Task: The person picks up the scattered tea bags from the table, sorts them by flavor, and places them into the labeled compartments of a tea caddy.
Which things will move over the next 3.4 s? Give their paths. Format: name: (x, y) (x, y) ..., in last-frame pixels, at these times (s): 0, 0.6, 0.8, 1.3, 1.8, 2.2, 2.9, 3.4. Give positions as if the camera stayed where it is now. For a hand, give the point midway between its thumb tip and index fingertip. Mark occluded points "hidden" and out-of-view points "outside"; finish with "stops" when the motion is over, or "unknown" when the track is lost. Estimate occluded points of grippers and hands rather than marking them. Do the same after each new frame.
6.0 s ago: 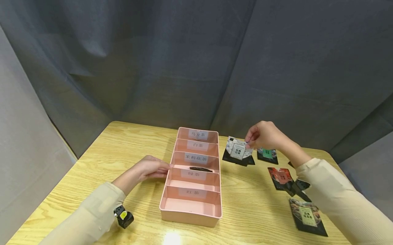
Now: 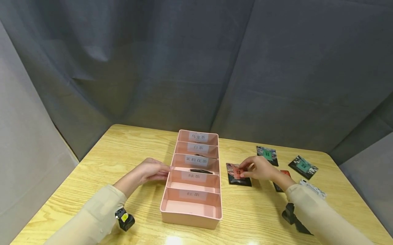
dark tea bag with red label: (238, 174) (238, 174) (238, 175) (237, 176) (236, 167) (235, 165) (234, 160) (236, 163)
right hand: (244, 170) (246, 169) (246, 170) (247, 168) (247, 160) (248, 157) (248, 153) (250, 154)

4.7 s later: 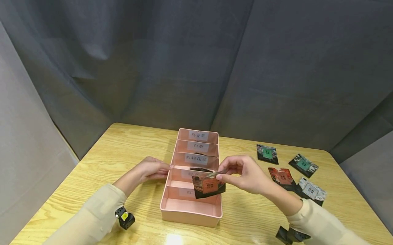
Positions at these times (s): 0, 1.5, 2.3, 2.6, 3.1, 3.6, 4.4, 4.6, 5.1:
dark tea bag with red label: (209, 186) (198, 200) (203, 208) stops
right hand: (223, 175) (209, 197) (211, 199) (219, 195) (247, 176) (268, 172) (282, 177) (277, 176) (278, 174)

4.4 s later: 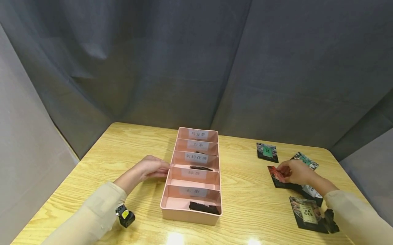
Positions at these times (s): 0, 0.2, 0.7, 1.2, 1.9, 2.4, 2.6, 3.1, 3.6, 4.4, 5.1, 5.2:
red-orange and black tea bag: (281, 178) (281, 177) (281, 177) (280, 177) (264, 176) (264, 176) (264, 176) (264, 176) (263, 177) (251, 174) (242, 165) (241, 165)
right hand: (282, 175) (277, 174) (278, 172) (285, 174) (267, 174) (268, 170) (269, 170) (269, 170) (269, 169) (261, 165) (253, 157) (253, 156)

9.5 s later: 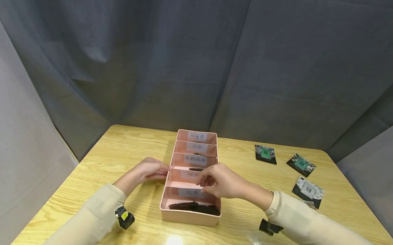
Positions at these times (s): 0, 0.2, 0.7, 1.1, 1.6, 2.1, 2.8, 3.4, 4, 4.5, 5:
dark tea bag with green label: (265, 154) (265, 154) (265, 154) (263, 152) (261, 154) (249, 164) (246, 170) (246, 170) (244, 170) (240, 171) (238, 170)
right hand: (206, 186) (217, 176) (244, 160) (264, 154) (264, 158) (252, 169) (251, 164) (254, 164) (254, 162) (251, 162) (248, 160)

